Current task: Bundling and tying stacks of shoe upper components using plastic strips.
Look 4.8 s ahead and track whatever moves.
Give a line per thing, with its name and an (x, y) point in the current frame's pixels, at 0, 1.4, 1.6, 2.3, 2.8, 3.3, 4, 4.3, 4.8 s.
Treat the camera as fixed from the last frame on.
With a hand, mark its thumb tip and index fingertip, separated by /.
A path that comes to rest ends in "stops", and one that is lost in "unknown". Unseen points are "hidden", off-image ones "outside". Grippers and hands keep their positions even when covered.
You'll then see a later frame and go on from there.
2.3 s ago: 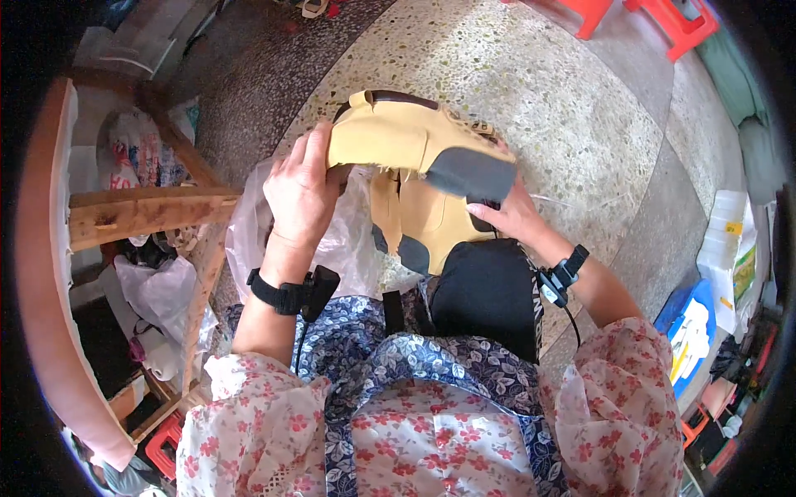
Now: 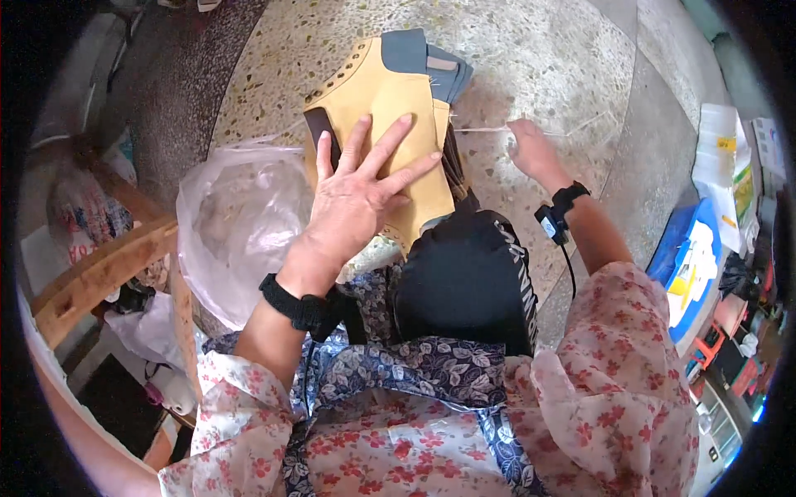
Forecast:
stack of tan shoe uppers: (386, 137) (365, 146) (371, 140) (362, 152) (362, 153) (358, 154) (367, 152) (366, 152) (384, 147)
white plastic tying strip: (483, 129) hidden hidden (297, 161) (297, 161) (289, 162) (284, 141) (288, 134) (315, 134)
left hand: (398, 193)/(437, 153) (406, 193)/(377, 111) (384, 179)/(344, 113) (282, 164)/(266, 160) (269, 161)/(257, 155) (281, 171)/(274, 177) (280, 145)/(289, 148) (287, 136)/(301, 139) (347, 162)/(317, 143)
right hand: (510, 146)/(511, 125) (423, 171)/(392, 124) (430, 167)/(402, 122) (425, 180)/(386, 131) (427, 180)/(388, 131) (431, 179)/(394, 131) (432, 177)/(396, 128) (419, 173)/(381, 125) (425, 174)/(400, 126)

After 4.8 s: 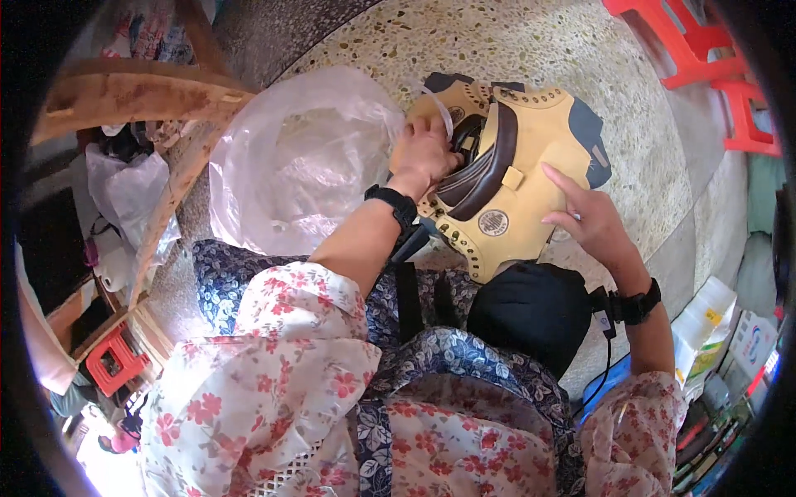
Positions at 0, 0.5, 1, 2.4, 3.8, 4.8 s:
stack of tan shoe uppers: (512, 171) (515, 172) (512, 170) (516, 169) (536, 177) (557, 164)
white plastic tying strip: (440, 109) (450, 116) (446, 107) (453, 116) (480, 111) (543, 172)
left hand: (457, 154)/(439, 119) (469, 145)/(443, 122) (463, 144)/(441, 115) (454, 154)/(445, 128) (484, 124)/(480, 130) (556, 206)/(555, 195)
right hand: (549, 221)/(550, 171) (551, 222)/(553, 164) (554, 222)/(555, 165) (556, 221)/(555, 167) (546, 216)/(548, 162) (584, 162)/(561, 159)

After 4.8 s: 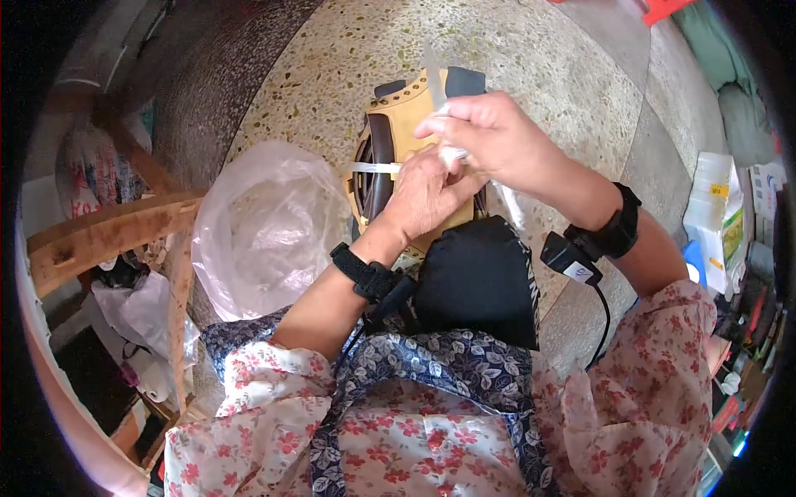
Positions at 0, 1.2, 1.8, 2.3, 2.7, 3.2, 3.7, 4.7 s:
stack of tan shoe uppers: (413, 143) (454, 136) stops
white plastic tying strip: (429, 152) (467, 170) (468, 179) (473, 176) (469, 172) (478, 162) (428, 167) (413, 179)
left hand: (462, 174)/(459, 164) (445, 153)/(453, 156) (444, 171)/(461, 173) (447, 172)/(465, 169) (455, 169)/(462, 164) (451, 155)/(453, 154) (369, 150)/(377, 158) (356, 185)/(365, 196)
right hand: (433, 126)/(419, 135) (485, 189)/(488, 204) (470, 156)/(461, 151) (470, 166)/(455, 157) (498, 159)/(498, 157) (553, 122)/(549, 148) (520, 132)/(525, 151) (507, 148)/(509, 151)

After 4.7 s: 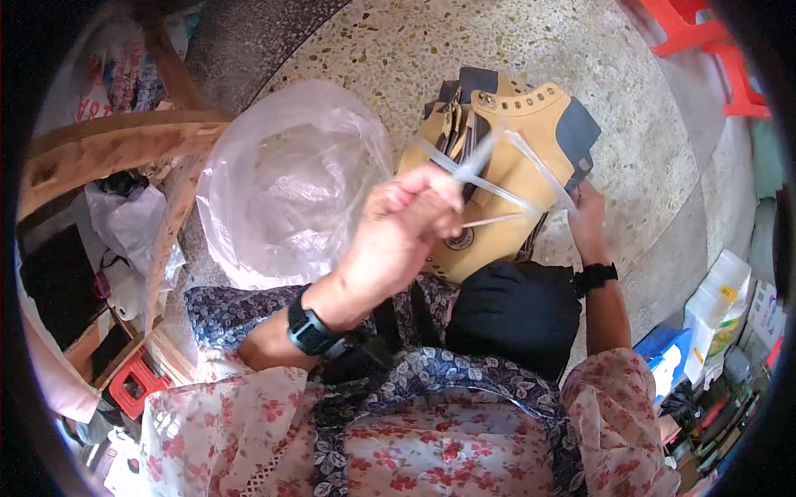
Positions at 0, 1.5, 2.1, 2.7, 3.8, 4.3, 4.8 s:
stack of tan shoe uppers: (504, 174) (492, 177) (658, 178) hidden hidden hidden hidden
white plastic tying strip: (485, 184) (485, 183) (482, 205) hidden hidden hidden hidden
left hand: (453, 185)/(458, 202) (421, 156)/(434, 162) (477, 62)/(484, 82) unknown
right hand: (574, 184)/(574, 186) (551, 190)/(529, 186) unknown

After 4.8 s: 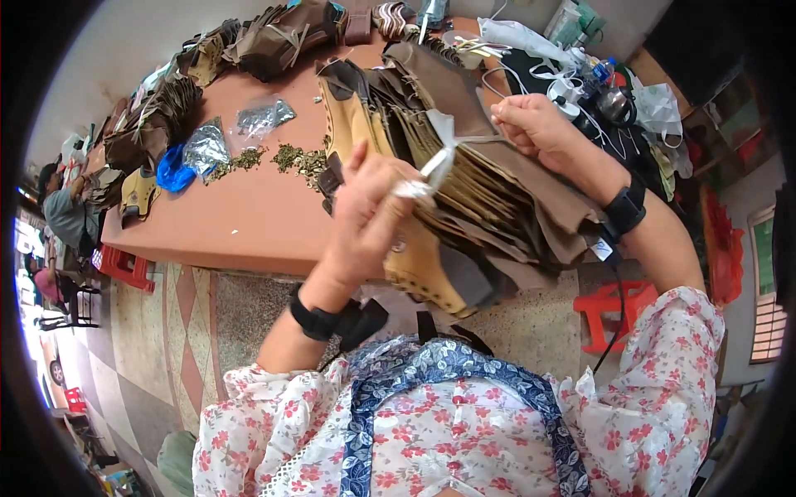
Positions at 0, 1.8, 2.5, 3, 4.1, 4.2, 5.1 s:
stack of tan shoe uppers: (460, 180) (455, 199) (461, 202) (473, 199) (456, 201) (449, 201) (427, 180)
white plastic tying strip: (440, 162) (463, 201) (480, 206) (477, 182) (444, 159) (439, 160) (404, 154)
left hand: (410, 189)/(413, 198) (453, 123)/(444, 114) (484, 122)/(466, 149) (462, 130)/(462, 127) (407, 124)/(410, 143) (398, 127)/(402, 146) (368, 115)/(382, 131)
right hand: (491, 113)/(494, 128) (485, 129)/(482, 145) (485, 152)/(482, 166) (500, 133)/(507, 155) (498, 158)/(486, 148) (489, 158)/(478, 148) (467, 78)/(455, 84)

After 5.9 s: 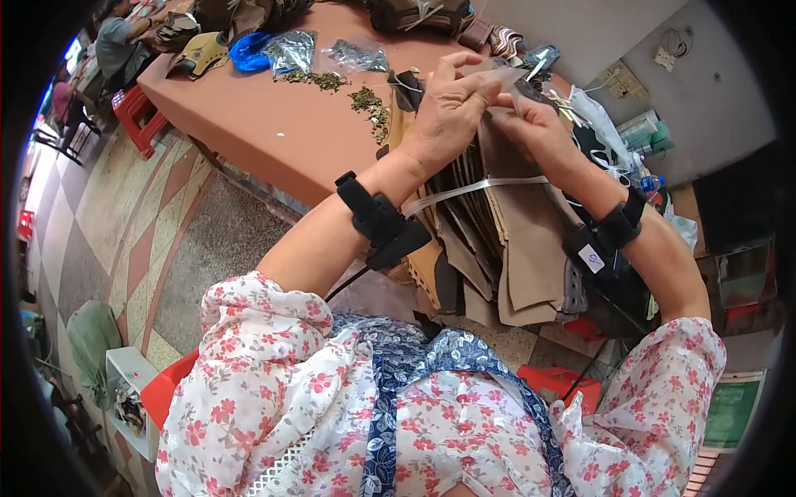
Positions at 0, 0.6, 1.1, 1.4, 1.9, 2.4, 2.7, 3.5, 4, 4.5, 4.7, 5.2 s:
stack of tan shoe uppers: (498, 205) (490, 200) (480, 201) (477, 198) (481, 198) (488, 200) (484, 202) (477, 203) (482, 198) (490, 204) (489, 200) (503, 207)
white plastic tying strip: (485, 184) (472, 189) (468, 193) (472, 187) (471, 157) (480, 157) (479, 148) (466, 143) (467, 146) (481, 152) (474, 148) (485, 176)
left hand: (497, 89)/(505, 84) (471, 114)/(471, 96) (420, 220)/(434, 175) (420, 207)/(438, 169) (419, 158)/(454, 126) (437, 152)/(459, 132) (442, 148)/(452, 138) (416, 182)/(425, 157) (415, 161)/(431, 125) (443, 143)/(467, 129) (433, 143)/(452, 131) (464, 168)/(463, 159)
right hand: (500, 113)/(484, 113) (510, 117)/(501, 122) (512, 118)/(506, 125) (511, 121)/(504, 130) unknown

